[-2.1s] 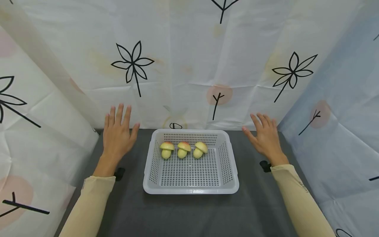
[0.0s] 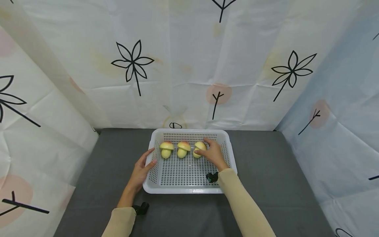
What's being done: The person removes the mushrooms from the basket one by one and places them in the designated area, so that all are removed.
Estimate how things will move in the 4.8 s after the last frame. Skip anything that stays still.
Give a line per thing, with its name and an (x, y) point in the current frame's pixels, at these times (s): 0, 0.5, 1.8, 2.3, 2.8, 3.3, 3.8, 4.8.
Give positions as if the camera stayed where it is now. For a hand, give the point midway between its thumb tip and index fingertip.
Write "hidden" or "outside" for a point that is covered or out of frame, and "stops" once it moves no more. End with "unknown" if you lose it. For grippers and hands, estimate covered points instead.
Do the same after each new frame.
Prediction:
yellow toy mushroom: (200, 149) (200, 149) (195, 149) (195, 149) (196, 148) (202, 142) (224, 137) (244, 147)
right hand: (199, 145) (198, 146) (195, 146) (190, 152) (193, 149) (200, 143) (223, 138) (245, 146)

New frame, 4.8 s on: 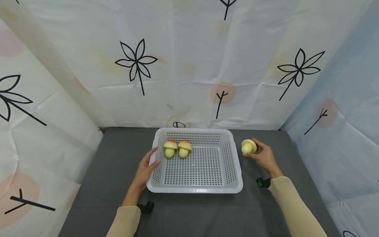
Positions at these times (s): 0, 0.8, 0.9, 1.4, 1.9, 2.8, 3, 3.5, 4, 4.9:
right hand: (249, 146) (249, 150) (249, 150) (249, 150) (248, 151) (247, 145) (246, 142) (236, 136) (217, 137) (192, 144)

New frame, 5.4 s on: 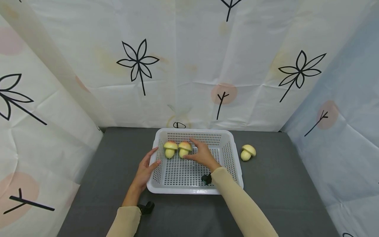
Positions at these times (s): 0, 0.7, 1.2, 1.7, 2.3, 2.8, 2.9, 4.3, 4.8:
yellow toy mushroom: (185, 149) (184, 149) (184, 149) (184, 150) (182, 149) (183, 149) (184, 148) (195, 142) (205, 142)
right hand: (185, 147) (181, 150) (181, 150) (181, 150) (180, 149) (181, 149) (182, 148) (193, 143) (204, 143)

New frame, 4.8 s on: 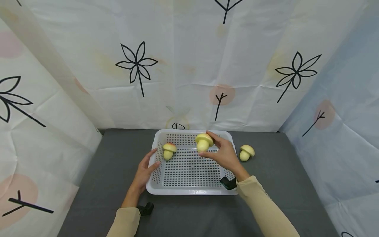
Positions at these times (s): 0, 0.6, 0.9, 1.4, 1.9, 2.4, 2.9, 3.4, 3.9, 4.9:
yellow toy mushroom: (204, 142) (217, 144) (225, 143) (239, 142) (252, 144) (260, 149) (263, 153) (261, 155) stops
right hand: (202, 143) (216, 145) (224, 145) (239, 143) (252, 144) (261, 149) (264, 153) (263, 155) (261, 156) (261, 153)

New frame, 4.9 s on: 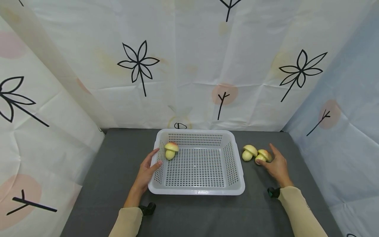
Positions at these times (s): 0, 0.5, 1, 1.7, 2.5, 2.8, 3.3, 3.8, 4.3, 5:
right hand: (264, 153) (260, 147) (249, 142) (222, 140) (190, 145) (181, 146) (171, 147) (167, 151) stops

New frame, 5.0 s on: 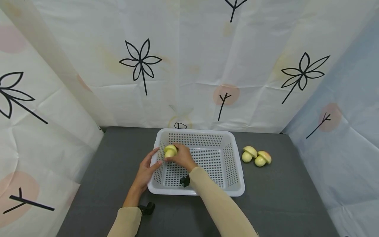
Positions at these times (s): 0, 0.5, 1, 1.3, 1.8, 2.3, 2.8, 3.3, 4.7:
yellow toy mushroom: (171, 151) (171, 149) (173, 146) (176, 146) (186, 147) (198, 146) (219, 145) (240, 146) (253, 166)
right hand: (166, 153) (166, 152) (169, 147) (173, 148) (184, 149) (198, 148) (220, 147) (240, 148) (254, 167)

